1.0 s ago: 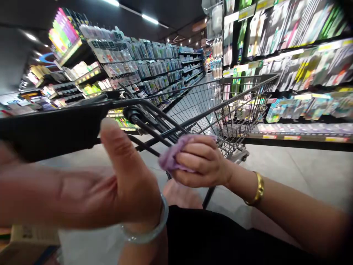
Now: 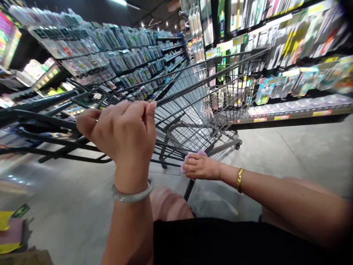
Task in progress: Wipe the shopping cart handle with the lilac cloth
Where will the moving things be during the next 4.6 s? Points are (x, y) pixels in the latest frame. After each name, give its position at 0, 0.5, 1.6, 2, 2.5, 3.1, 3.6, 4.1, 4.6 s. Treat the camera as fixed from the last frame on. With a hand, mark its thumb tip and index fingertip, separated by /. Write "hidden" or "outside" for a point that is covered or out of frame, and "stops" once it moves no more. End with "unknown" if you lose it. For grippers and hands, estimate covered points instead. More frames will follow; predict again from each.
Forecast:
lilac cloth: (192, 160) (164, 137) (222, 97) (249, 90) (250, 77) (298, 56) (265, 78) (265, 88) (253, 106)
black wire shopping cart: (179, 118) (169, 112) (187, 120) (211, 119) (234, 92) (256, 79) (242, 87) (254, 84) (268, 80)
left hand: (155, 107)/(153, 112) (128, 114)/(129, 123) (113, 120)/(117, 132) (138, 104)/(140, 125) (196, 72)/(189, 97) (222, 56)/(214, 82) (239, 53)/(220, 79) (249, 57)/(226, 74) (244, 57)/(227, 70)
right hand: (185, 172)/(185, 172) (164, 148)/(160, 147) (218, 87)/(211, 83) (244, 82)/(238, 74) (241, 89)/(249, 63) (273, 71)/(282, 57) (262, 79)/(260, 79) (259, 95)/(254, 94) (254, 112)/(250, 112)

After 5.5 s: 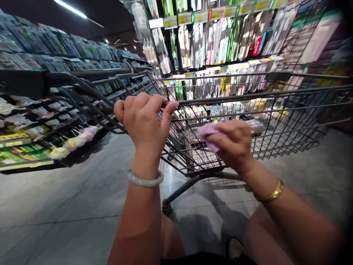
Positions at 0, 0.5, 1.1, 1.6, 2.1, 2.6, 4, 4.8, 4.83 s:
lilac cloth: (211, 136) (231, 119) (240, 103) (218, 108) (233, 105) (232, 101) (224, 105) (254, 107) (256, 103)
left hand: (178, 103)/(167, 106) (177, 103)/(167, 107) (178, 104)/(166, 108) (174, 105)/(164, 107) (186, 98)/(185, 93) (204, 94)/(197, 112) (185, 94)/(182, 111) (225, 85)/(206, 107) (224, 87)/(206, 108)
right hand: (209, 142)/(209, 139) (220, 128)/(224, 123) (231, 102)/(234, 93) (223, 103)/(218, 92) (234, 103)/(230, 93) (229, 95)/(225, 94) (227, 110)/(223, 98) (241, 97)/(232, 90) (245, 91)/(236, 87)

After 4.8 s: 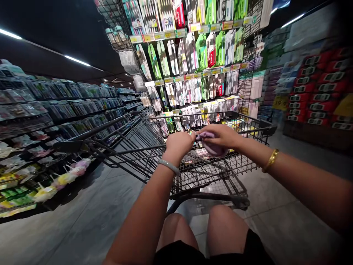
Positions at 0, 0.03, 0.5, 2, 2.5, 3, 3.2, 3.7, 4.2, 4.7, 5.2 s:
lilac cloth: (212, 143) (213, 141) (217, 135) (209, 144) (216, 138) (218, 136) (204, 143) (203, 147) (200, 144) (200, 157) (179, 163)
left hand: (194, 131)/(187, 143) (194, 132)/(187, 144) (189, 136)/(187, 144) (184, 141)/(185, 145) (184, 138)/(185, 145) (181, 144)/(184, 145) (180, 143)/(183, 146) (177, 143)/(176, 149) (178, 142)/(178, 147) stops
right hand: (203, 138)/(199, 133) (205, 135)/(201, 131) (209, 130)/(209, 130) (206, 140)/(203, 134) (208, 135)/(210, 134) (210, 132)/(212, 131) (204, 140)/(203, 134) (201, 148)/(197, 140) (199, 149)/(196, 141) (197, 165)/(191, 168) (182, 173)/(178, 172)

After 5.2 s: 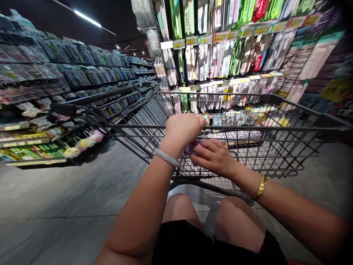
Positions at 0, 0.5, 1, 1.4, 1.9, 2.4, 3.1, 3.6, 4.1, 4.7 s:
lilac cloth: (194, 148) (196, 147) (208, 139) (219, 146) (229, 148) (253, 134) (279, 138) (259, 140) (230, 143) (248, 139)
black wire shopping cart: (199, 137) (198, 136) (199, 137) (199, 136) (200, 137) (202, 138) (196, 142) (183, 145) (168, 146) (162, 147)
left hand: (195, 123)/(195, 127) (198, 120)/(196, 127) (197, 121)/(196, 127) (196, 122)/(196, 127) (196, 123)/(196, 128) (197, 120)/(194, 130) (191, 125)/(186, 135) (175, 127)/(169, 143) (210, 129)/(199, 141) (199, 130)/(194, 142)
right hand: (197, 159)/(192, 158) (198, 161)/(193, 161) (205, 151)/(199, 152) (220, 158)/(216, 158) (228, 157)/(224, 157) (254, 136)/(255, 122) (276, 136)/(280, 121) (256, 137)/(259, 124) (230, 138)/(231, 126) (239, 133)/(239, 122)

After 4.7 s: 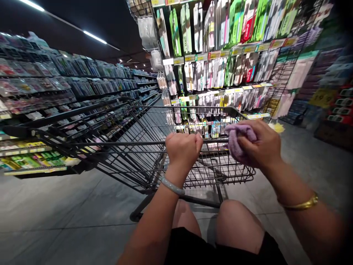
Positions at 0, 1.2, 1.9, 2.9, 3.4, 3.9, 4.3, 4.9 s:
lilac cloth: (239, 141) (217, 155) (244, 139) (248, 144) (222, 134) (194, 152) (190, 144) (195, 152)
black wire shopping cart: (165, 150) (164, 150) (163, 151) (160, 152) (155, 148) (153, 147) (155, 147) (157, 148)
left hand: (197, 135)/(193, 145) (193, 135)/(190, 148) (194, 134)/(191, 146) (191, 133)/(188, 146) (186, 129)/(183, 140) (180, 128)/(178, 139) stops
right hand: (232, 137)/(231, 128) (218, 160)/(213, 158) (235, 147)/(237, 139) (241, 132)/(244, 124) (218, 138)/(219, 129) (195, 154)/(190, 152) (189, 146)/(184, 144) (196, 155)/(192, 152)

